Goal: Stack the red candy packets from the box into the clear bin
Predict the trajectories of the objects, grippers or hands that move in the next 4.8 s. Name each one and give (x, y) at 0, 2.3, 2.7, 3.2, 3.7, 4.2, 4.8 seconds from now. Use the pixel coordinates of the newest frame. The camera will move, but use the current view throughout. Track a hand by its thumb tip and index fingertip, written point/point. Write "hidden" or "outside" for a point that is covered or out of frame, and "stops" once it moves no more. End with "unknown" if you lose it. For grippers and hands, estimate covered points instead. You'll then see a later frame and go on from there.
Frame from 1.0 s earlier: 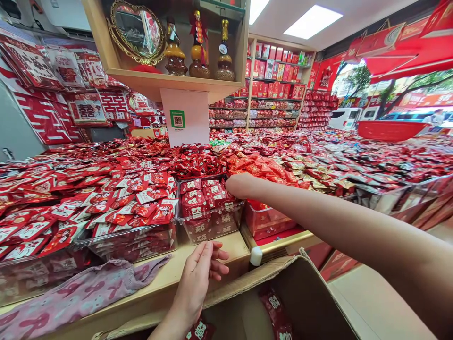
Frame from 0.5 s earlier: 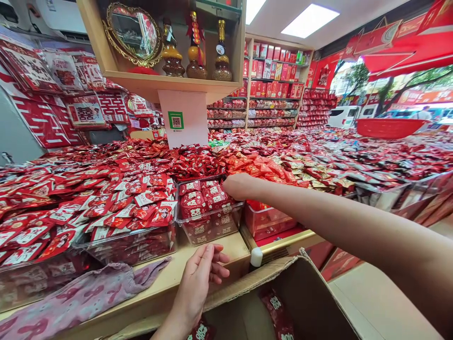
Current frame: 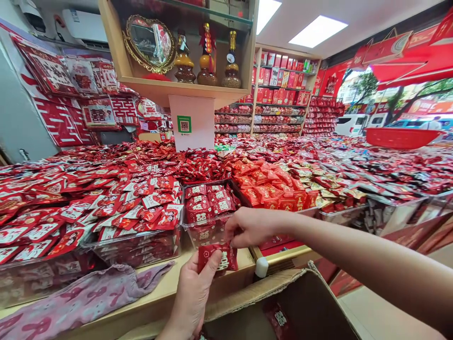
left hand: (218, 251)/(215, 238) (221, 253)/(224, 252) (224, 252)/(224, 262) (218, 253)/(224, 259) (217, 248)/(221, 259) (212, 249)/(217, 247) (215, 250)/(217, 244)

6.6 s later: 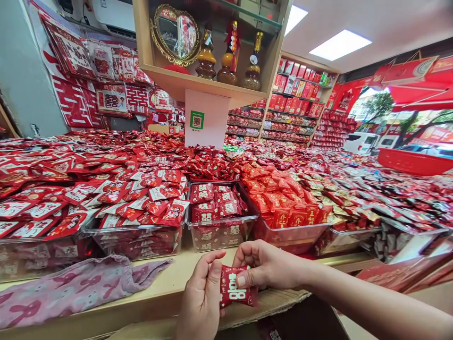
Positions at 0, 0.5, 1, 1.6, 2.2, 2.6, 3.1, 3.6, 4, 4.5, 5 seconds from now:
red candy packet: (238, 286) (237, 178) hidden hidden hidden hidden hidden hidden hidden hidden hidden
left hand: (220, 259)/(222, 252) (223, 262)/(226, 259) (227, 267)/(231, 267) (227, 267)/(230, 267) (228, 268)/(232, 269) (229, 270)/(234, 269) (230, 270)/(235, 270) (231, 269)/(236, 271) (231, 270)/(235, 269) (228, 263)/(230, 260) (227, 261)/(229, 257)
right hand: (238, 281)/(237, 271) (239, 177)/(243, 175) unknown

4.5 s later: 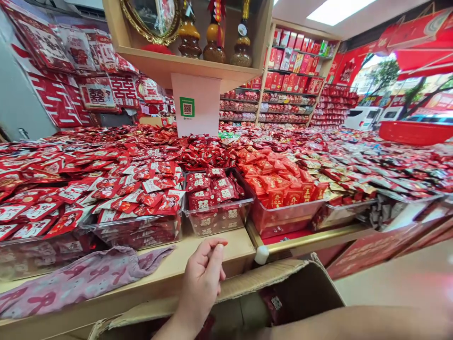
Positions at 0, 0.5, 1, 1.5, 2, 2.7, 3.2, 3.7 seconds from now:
red candy packet: hidden hidden (225, 242) (224, 242) (222, 244) (233, 255) (235, 258) (233, 259)
left hand: (223, 245)/(226, 242) (223, 243)/(225, 240) (224, 238)/(227, 234) (212, 232)/(222, 229) (220, 236)/(223, 221) (225, 239)/(224, 241) (219, 243)/(219, 251) (216, 242)/(217, 250)

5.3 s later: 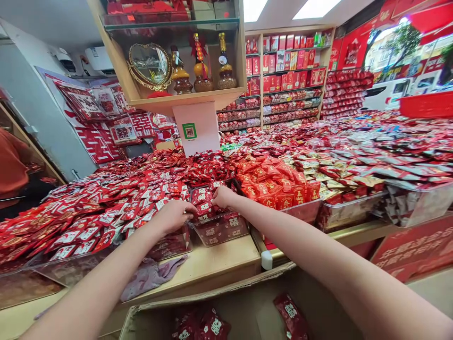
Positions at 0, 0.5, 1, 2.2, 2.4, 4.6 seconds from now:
left hand: (192, 216)/(198, 214) (193, 217)/(201, 216) (193, 216)/(200, 212) (194, 217)/(194, 220) (194, 213)/(193, 216) (207, 281)/(213, 267)

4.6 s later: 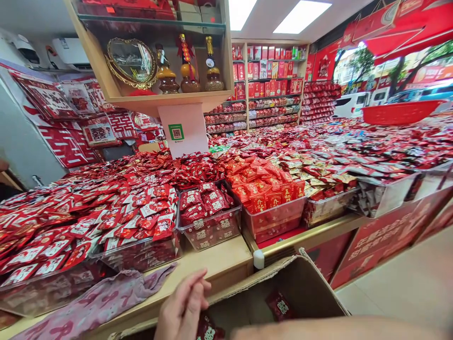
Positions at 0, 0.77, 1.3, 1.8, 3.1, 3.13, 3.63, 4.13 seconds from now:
red candy packet: hidden (218, 243) (210, 246) (212, 240) (213, 255) (213, 255) (198, 180) hidden
left hand: (201, 288)/(207, 272) (209, 236)/(216, 239) (199, 242)/(206, 236) (196, 237)/(210, 231) (200, 246)/(204, 258) (198, 246)/(203, 258) (202, 250)/(211, 261) (206, 253)/(215, 268)
right hand: (222, 339)/(203, 313) (225, 226)/(228, 242) (223, 246)/(225, 249) (230, 243)/(223, 244) (222, 238)/(226, 249) (222, 237)/(226, 248) (198, 174)/(202, 179) (196, 184)/(197, 183)

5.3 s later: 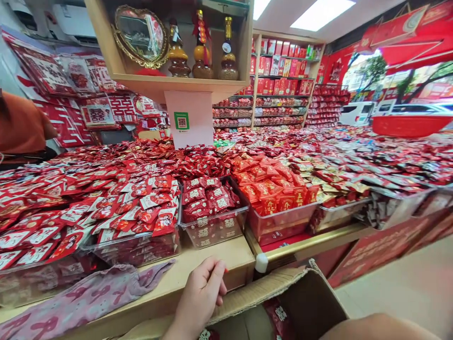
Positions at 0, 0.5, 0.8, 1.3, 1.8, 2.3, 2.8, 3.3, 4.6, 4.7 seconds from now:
red candy packet: hidden hidden (218, 266) (223, 264) (221, 260) (221, 260) (221, 279) (220, 271) (230, 198) (229, 199)
left hand: (226, 261)/(227, 277) (208, 251)/(220, 264) (206, 251)/(223, 257) (217, 254)/(229, 257) (215, 253)/(227, 256) (218, 255)/(221, 247) (210, 255)/(213, 265) (204, 253)/(207, 269) (215, 263)/(217, 262) (218, 265)/(219, 262)

